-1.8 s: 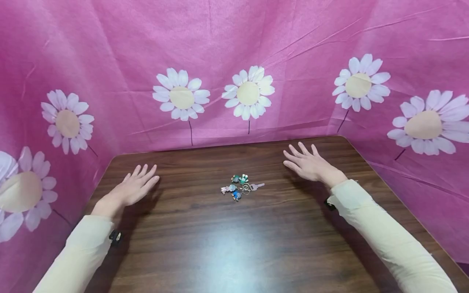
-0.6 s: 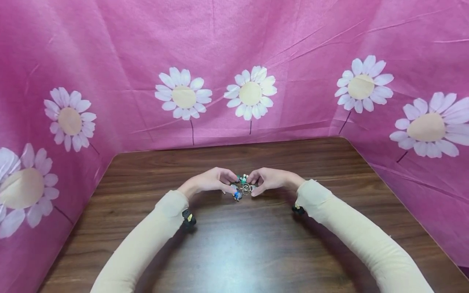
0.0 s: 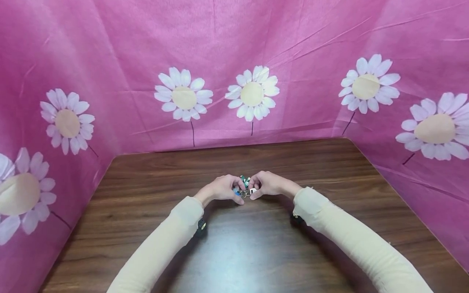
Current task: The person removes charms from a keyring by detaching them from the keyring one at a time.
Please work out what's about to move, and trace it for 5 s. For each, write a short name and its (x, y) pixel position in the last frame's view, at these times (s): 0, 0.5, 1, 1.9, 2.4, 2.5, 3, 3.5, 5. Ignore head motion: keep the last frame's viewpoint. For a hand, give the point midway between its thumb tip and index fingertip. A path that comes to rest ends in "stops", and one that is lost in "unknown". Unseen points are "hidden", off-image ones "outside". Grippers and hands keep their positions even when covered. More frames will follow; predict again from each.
keyring with key and green and blue charms: (245, 187) (246, 187) (246, 189) (252, 198) (255, 200) (252, 201) (247, 206) (250, 201) (240, 197)
pink and pale blue figure charm: hidden hidden hidden (244, 206) (261, 207) (257, 208) (253, 213) (259, 219) (240, 219)
left hand: (248, 199) (249, 198) (250, 200) (250, 188) (255, 199) (253, 198) (251, 195) (261, 206) (249, 198)
right hand: (256, 197) (256, 197) (257, 199) (257, 186) (260, 186) (262, 188) (258, 193) (256, 194) (259, 196)

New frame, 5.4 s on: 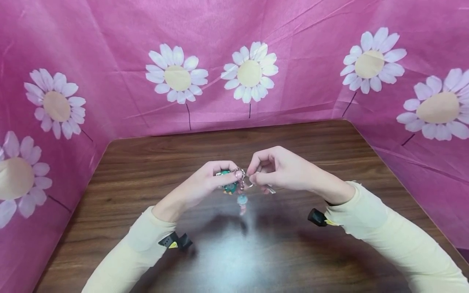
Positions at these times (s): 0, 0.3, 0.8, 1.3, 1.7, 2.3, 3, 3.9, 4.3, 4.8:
keyring with key and green and blue charms: (237, 181) (241, 183) (246, 188) (249, 184) (246, 185) (246, 192) (247, 189) (243, 198) (241, 200) (239, 196)
pink and pale blue figure charm: (243, 203) (253, 199) (252, 202) (245, 202) (242, 201) (236, 205) (241, 207) (232, 209) (229, 210) (228, 208)
left hand: (247, 179) (247, 175) (245, 183) (252, 190) (250, 188) (247, 189) (247, 188) (243, 193) (242, 193) (239, 191)
right hand: (256, 182) (255, 181) (257, 179) (255, 178) (253, 179) (250, 189) (249, 185) (245, 188) (243, 187) (244, 183)

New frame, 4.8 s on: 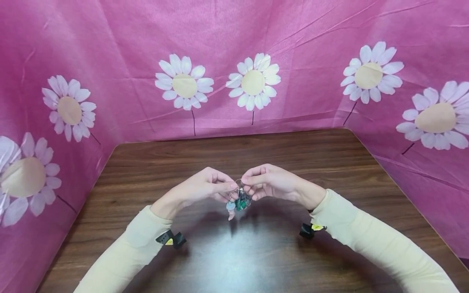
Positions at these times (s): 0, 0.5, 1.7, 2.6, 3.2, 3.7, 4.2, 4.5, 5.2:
keyring with key and green and blue charms: (243, 199) (242, 208) (241, 200) (240, 189) (240, 200) (241, 199) (241, 192) (239, 196) (244, 199)
pink and pale blue figure charm: (231, 210) (229, 215) (225, 205) (221, 205) (219, 205) (217, 205) (217, 202) (217, 203) (222, 213)

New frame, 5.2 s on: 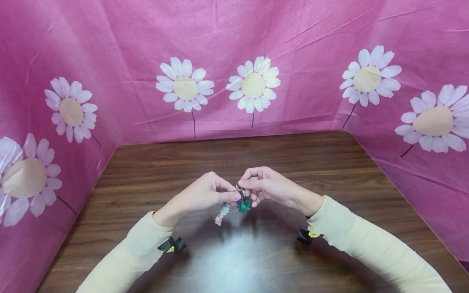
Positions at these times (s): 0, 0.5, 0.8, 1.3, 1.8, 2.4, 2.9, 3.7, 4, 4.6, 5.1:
keyring with key and green and blue charms: (244, 200) (242, 202) (242, 198) (242, 195) (241, 195) (242, 193) (244, 191) stops
pink and pale blue figure charm: (222, 214) (226, 211) (226, 209) (227, 208) (226, 209) (228, 212) (218, 207) (183, 194) (176, 193) (165, 184) (161, 180)
left hand: (243, 202) (240, 195) (240, 193) (240, 191) (239, 191) (240, 197) (228, 189) (186, 180) (178, 181) (162, 176) (157, 173)
right hand: (244, 188) (247, 191) (246, 186) (244, 183) (246, 184) (246, 180) (250, 178) stops

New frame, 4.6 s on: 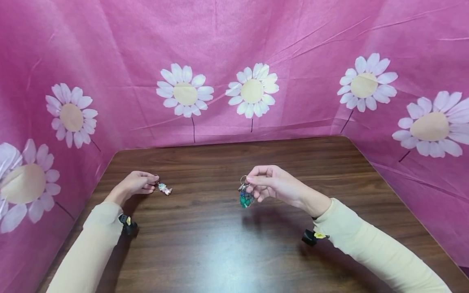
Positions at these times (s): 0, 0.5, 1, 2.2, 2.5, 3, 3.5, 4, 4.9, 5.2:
left hand: (161, 181) (156, 178) (157, 178) (242, 192) (240, 190) (236, 189) (238, 191) (238, 188) stops

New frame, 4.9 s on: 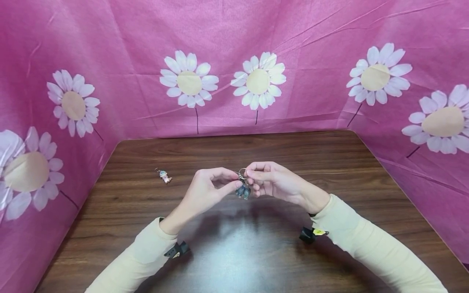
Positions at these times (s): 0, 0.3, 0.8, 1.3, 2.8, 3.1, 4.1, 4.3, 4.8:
keyring with key and green and blue charms: (243, 186) (244, 186) (245, 189) (242, 195) (238, 197) (245, 194) (247, 195) (243, 198) (242, 196)
right hand: (251, 177) (250, 179) (247, 180) (248, 190) (247, 186) stops

